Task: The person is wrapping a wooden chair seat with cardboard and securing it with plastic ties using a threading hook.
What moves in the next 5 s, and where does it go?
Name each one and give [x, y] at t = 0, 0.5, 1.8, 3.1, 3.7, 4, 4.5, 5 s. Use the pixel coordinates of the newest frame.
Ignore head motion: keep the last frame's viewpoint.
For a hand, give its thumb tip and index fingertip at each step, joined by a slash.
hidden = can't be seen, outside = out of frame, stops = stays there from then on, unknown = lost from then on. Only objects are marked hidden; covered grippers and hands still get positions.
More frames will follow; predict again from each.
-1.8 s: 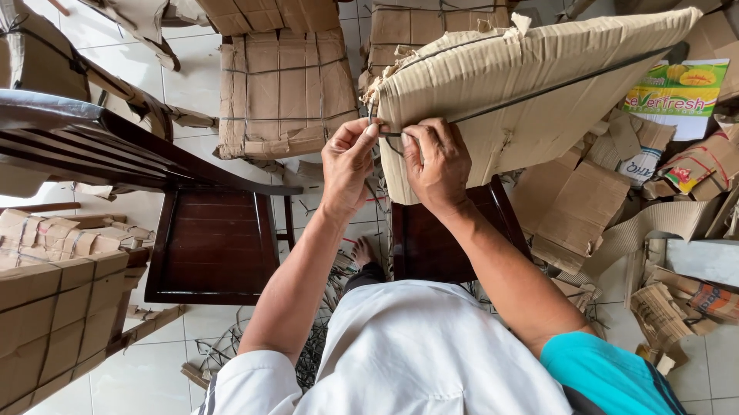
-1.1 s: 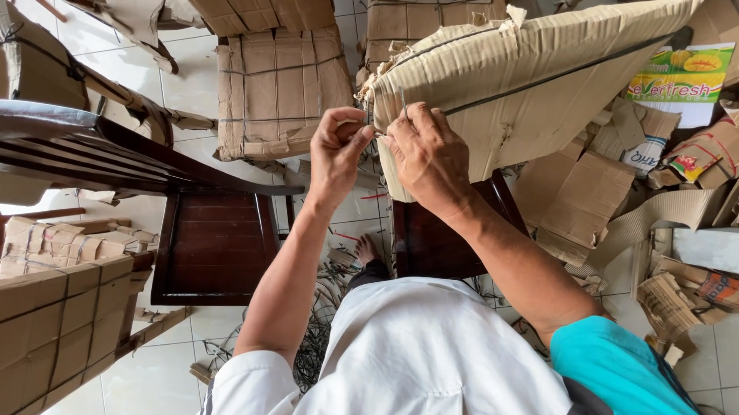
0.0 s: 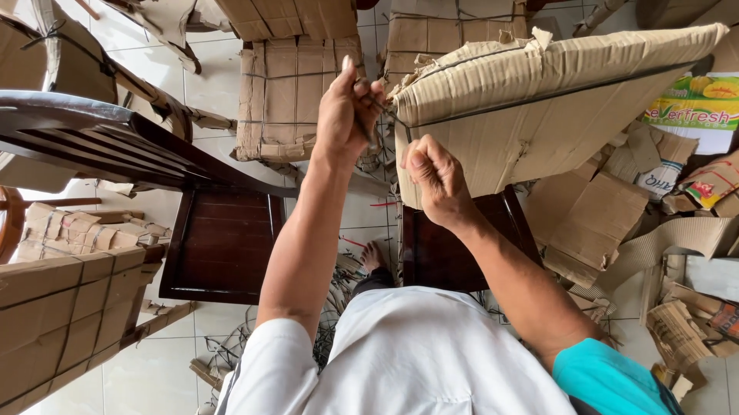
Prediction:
left hand: [352, 61]/[359, 78] [397, 28]/[379, 46] [393, 81]/[377, 112] [395, 135]/[409, 142] [407, 135]/[406, 141] [394, 143]/[399, 145] [391, 138]/[397, 137] [397, 127]/[396, 137]
right hand: [414, 158]/[418, 176] [403, 143]/[408, 169] [455, 151]/[458, 176] [428, 186]/[421, 202] [426, 154]/[424, 147] [408, 145]/[410, 145] [398, 153]/[393, 158] [400, 141]/[399, 152]

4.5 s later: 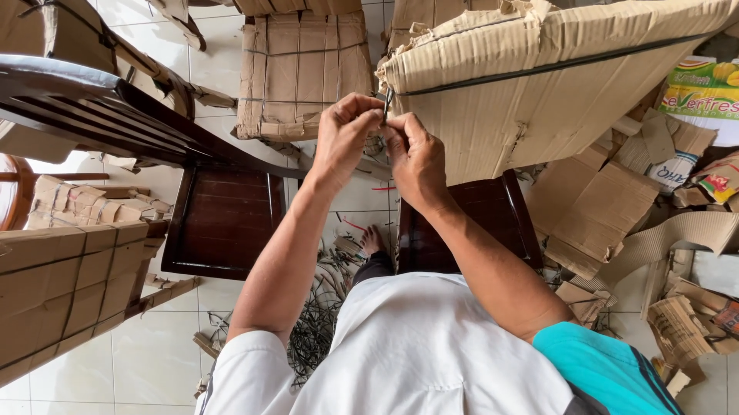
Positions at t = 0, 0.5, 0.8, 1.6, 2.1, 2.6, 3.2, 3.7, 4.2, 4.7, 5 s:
left hand: [381, 109]/[387, 109] [388, 99]/[387, 110] [387, 101]/[389, 110] [384, 94]/[384, 98] [382, 95]/[382, 98] [389, 93]/[392, 102] [377, 111]/[376, 106] [378, 73]/[374, 77] [375, 88]/[369, 99] [354, 78]/[363, 86] [355, 47]/[359, 71]
right hand: [387, 125]/[381, 130] [391, 114]/[390, 125] [396, 103]/[403, 119] [401, 110]/[409, 109] [409, 113]/[406, 107] [392, 96]/[392, 107] [395, 111]/[395, 115] [411, 117]/[409, 120] [411, 96]/[380, 110] [387, 99]/[375, 91] [383, 93]/[391, 109]

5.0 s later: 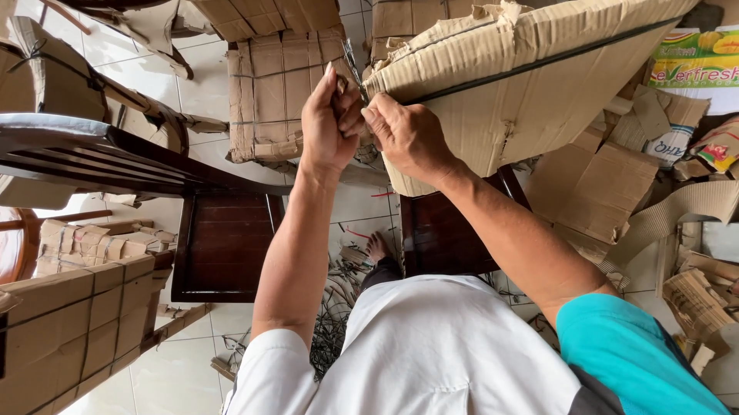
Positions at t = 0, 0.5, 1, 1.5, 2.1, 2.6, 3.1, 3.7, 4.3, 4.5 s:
black plastic tie: [508, 73] [512, 72] [538, 58] [538, 63] [539, 56] [542, 52] [538, 56] [517, 71] [511, 72] [509, 72]
left hand: [334, 71]/[340, 94] [342, 56]/[345, 82] [497, 85]/[476, 12] [489, 85]/[470, 27] [483, 88]/[461, 38] [486, 85]/[458, 33] [480, 83]/[452, 43] [453, 27]/[437, 46] [447, 32]/[423, 49] [445, 20]/[433, 31]
right hand: [366, 113]/[376, 126] [386, 129]/[389, 137] outside outside/[667, 9] outside/[667, 11] outside/[674, 11] outside outside/[663, 11] outside/[665, 7] outside/[670, 1]

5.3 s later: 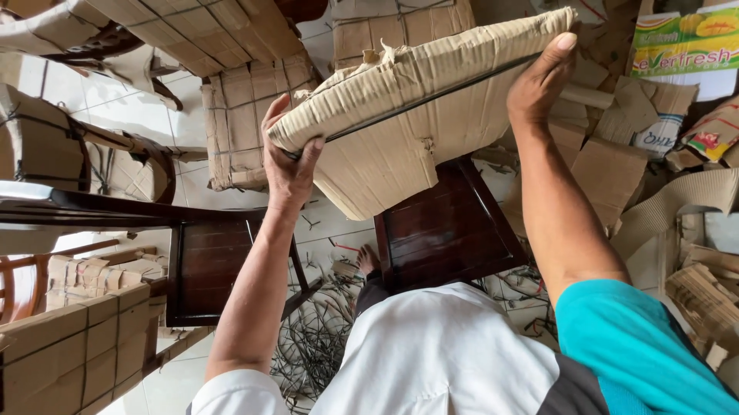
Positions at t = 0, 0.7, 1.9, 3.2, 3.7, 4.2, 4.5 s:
left hand: [320, 143]/[288, 105] [344, 157]/[301, 141] [375, 120]/[345, 85] [341, 65]/[347, 67] [294, 104]/[308, 88] [287, 104]/[297, 95] [308, 89]/[318, 85]
right hand: [564, 43]/[544, 54] [483, 93]/[531, 57] [487, 94]/[552, 58] [490, 95]/[553, 67] stops

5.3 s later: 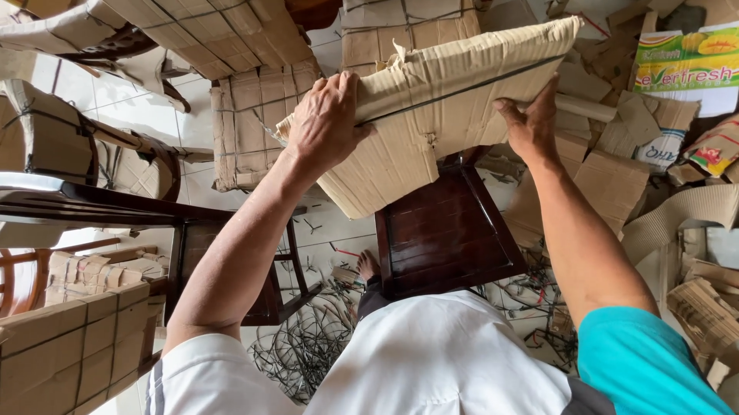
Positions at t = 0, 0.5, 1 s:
left hand: [376, 131]/[354, 89] [373, 119]/[369, 76] [379, 119]/[365, 87]

